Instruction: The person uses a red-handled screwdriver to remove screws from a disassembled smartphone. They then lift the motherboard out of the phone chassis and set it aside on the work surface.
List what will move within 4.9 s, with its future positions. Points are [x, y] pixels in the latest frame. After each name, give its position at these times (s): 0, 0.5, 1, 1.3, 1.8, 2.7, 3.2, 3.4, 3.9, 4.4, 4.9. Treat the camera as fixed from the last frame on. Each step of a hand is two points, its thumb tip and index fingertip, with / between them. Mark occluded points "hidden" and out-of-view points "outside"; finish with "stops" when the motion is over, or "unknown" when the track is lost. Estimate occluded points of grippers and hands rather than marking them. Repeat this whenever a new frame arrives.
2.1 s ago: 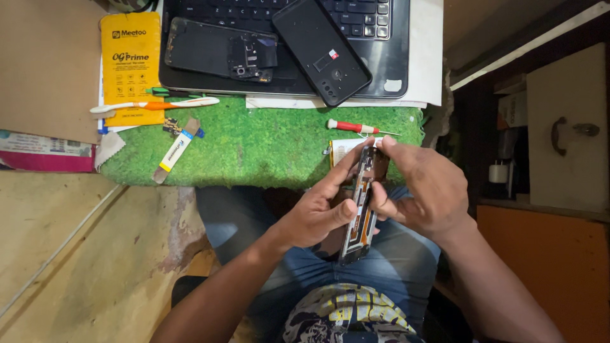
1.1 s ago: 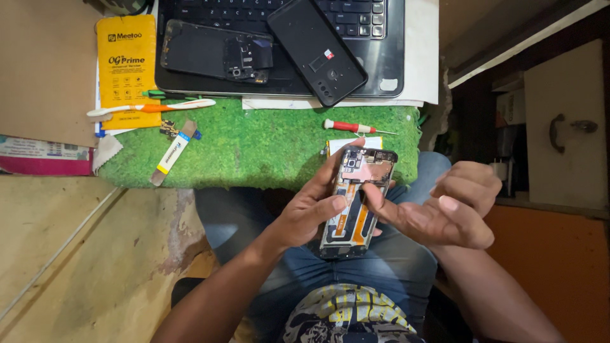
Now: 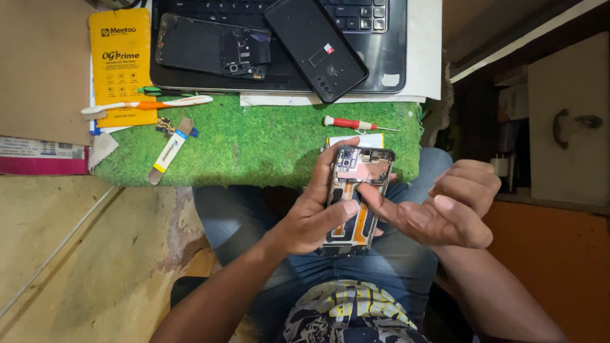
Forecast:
opened smartphone chassis: [356, 201] [358, 202] [332, 176] [294, 160] [323, 183] [334, 196] [337, 195] [339, 195] [359, 197] [360, 197] [363, 191]
phone motherboard with copper shield: [363, 167] [364, 168] [335, 141] [304, 127] [344, 159] [353, 165] [356, 165] [356, 164] [363, 161] [361, 161] [359, 157]
red-handled screwdriver: [355, 124] [355, 124] [355, 124] [351, 123] [385, 115] [396, 133] [393, 140] [388, 145] [376, 142] stops
left hand: [354, 202]/[352, 137] [358, 205]/[352, 138] [330, 176]/[323, 115] [292, 159]/[294, 123] [321, 182]/[330, 131] [335, 188]/[334, 140] [335, 189]/[334, 142] [339, 189]/[337, 139] [356, 191]/[345, 133] [361, 189]/[343, 135] [362, 188]/[338, 134]
right hand: [363, 183]/[431, 199] [364, 187]/[433, 200] [409, 146]/[451, 131] [377, 140]/[363, 120] [398, 127]/[396, 103] [390, 146]/[423, 100] [386, 154]/[412, 112] [377, 154]/[398, 125] [368, 155]/[379, 121] [371, 151]/[381, 117] [370, 148]/[377, 115]

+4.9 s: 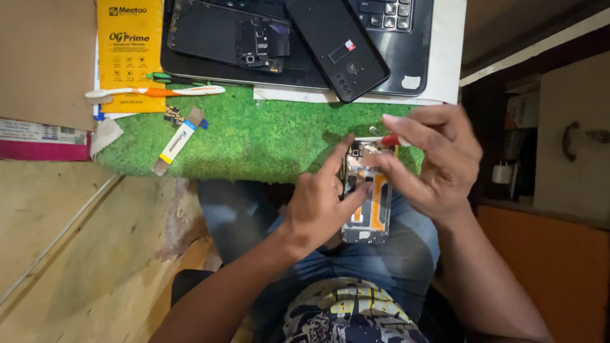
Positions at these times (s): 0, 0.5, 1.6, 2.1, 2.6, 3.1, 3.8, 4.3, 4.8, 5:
phone motherboard with copper shield: [367, 157] [363, 147] [366, 148] [366, 153] [362, 151] [357, 149] [369, 152] [369, 150] [368, 150] [362, 152]
red-handled screwdriver: [388, 141] [385, 132] [402, 116] [405, 138] [386, 142] [368, 142] [393, 64] [399, 46] [384, 120] [378, 128]
right hand: [381, 150]/[393, 117] [377, 136]/[389, 105] [411, 119]/[421, 92] [391, 142]/[395, 125] [374, 151]/[380, 137] [369, 153]/[377, 132] [388, 83]/[392, 67] [388, 58]/[388, 45] [379, 138]/[382, 125] [371, 146]/[381, 135]

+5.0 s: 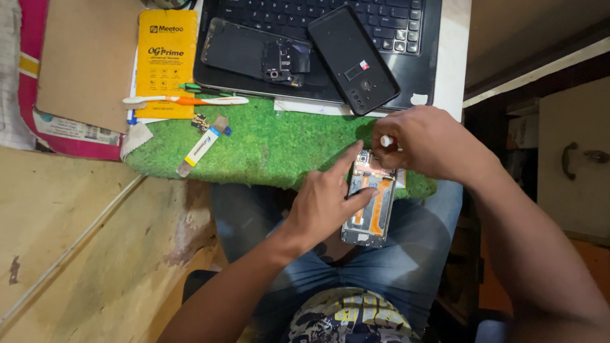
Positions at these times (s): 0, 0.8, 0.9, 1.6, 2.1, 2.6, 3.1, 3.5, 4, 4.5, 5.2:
red-handled screwdriver: [386, 142] [394, 146] [389, 148] [377, 155] [408, 86] [436, 87] [426, 150] [402, 178] [386, 180] [389, 181] [398, 183]
right hand: [378, 160]/[388, 149] [381, 161]/[384, 149] [376, 165]/[383, 152] [369, 168]/[381, 147] [401, 95]/[405, 83] [422, 91]/[426, 84] [411, 153]/[412, 138] [380, 177]/[381, 147] [375, 181]/[381, 153] [375, 181]/[379, 150] [374, 183]/[391, 152]

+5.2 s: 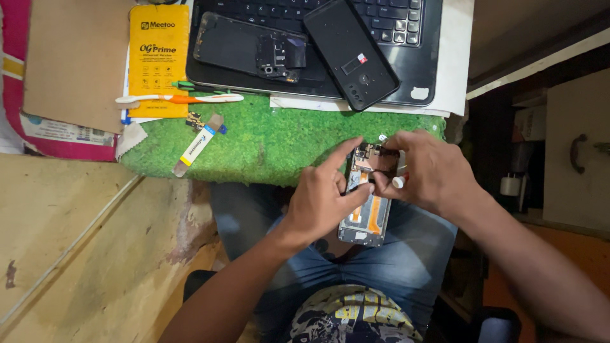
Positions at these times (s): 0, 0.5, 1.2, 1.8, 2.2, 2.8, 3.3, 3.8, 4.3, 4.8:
red-handled screwdriver: [400, 178] [399, 191] [494, 157] [491, 168] [423, 185] [417, 182] [415, 186] [412, 180] [417, 178] [430, 173]
right hand: [376, 179]/[393, 147] [369, 183]/[391, 151] [537, 135]/[499, 129] [455, 148]/[443, 150] [378, 202]/[386, 151] [373, 191]/[385, 153] [375, 188]/[387, 159] [374, 189]/[387, 163] [380, 194]/[390, 160] [400, 174]/[401, 160]

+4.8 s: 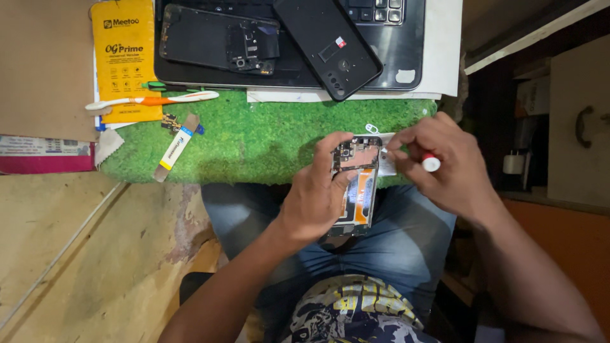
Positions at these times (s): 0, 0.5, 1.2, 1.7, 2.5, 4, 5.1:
red-handled screwdriver: [426, 157] [433, 153] [415, 160] [419, 153] [402, 155] [403, 149] [425, 157]
left hand: [353, 171]/[344, 133] [352, 169]/[341, 130] [356, 178]/[343, 138] [355, 176]/[342, 137] [361, 181]/[350, 144] [359, 174]/[346, 144] [363, 172]/[352, 161]
right hand: [395, 160]/[395, 146] [387, 160]/[396, 146] [383, 165]/[388, 167] [388, 156]/[392, 155] [378, 156]/[388, 153] [387, 161]/[395, 151] [384, 165]/[385, 148]

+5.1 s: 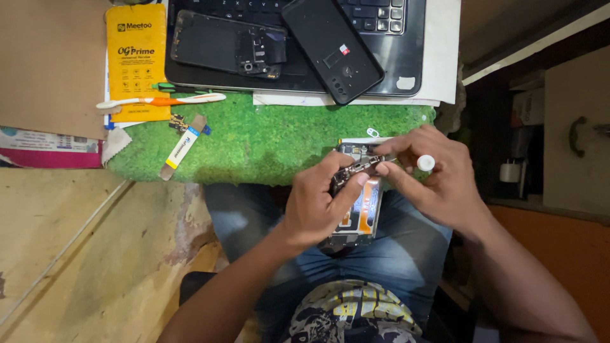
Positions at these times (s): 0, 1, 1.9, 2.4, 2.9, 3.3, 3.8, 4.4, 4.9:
opened smartphone chassis: [356, 195] [335, 172] [307, 141] [301, 140] stops
phone motherboard with copper shield: [363, 168] [408, 122] [398, 143] [394, 170] [383, 193] [381, 194] [387, 187] [383, 182] [381, 182]
red-handled screwdriver: [424, 162] [477, 155] [442, 188] [474, 158] [451, 179] [440, 179] [450, 192] [444, 198] [441, 198]
left hand: [363, 176]/[353, 165] [337, 166]/[317, 111] [311, 134]/[311, 105] [374, 204]/[365, 132] [375, 218]/[370, 164] [375, 219]/[369, 169] [372, 214]/[366, 161] [364, 202]/[361, 156] [363, 202]/[357, 154]
right hand: [384, 170]/[386, 153] [435, 130]/[435, 130] [416, 170]/[398, 173] [434, 159]/[437, 160] [417, 184]/[420, 185] [416, 183]/[408, 183] [417, 194]/[419, 205] [407, 194]/[412, 202] [404, 194]/[410, 203]

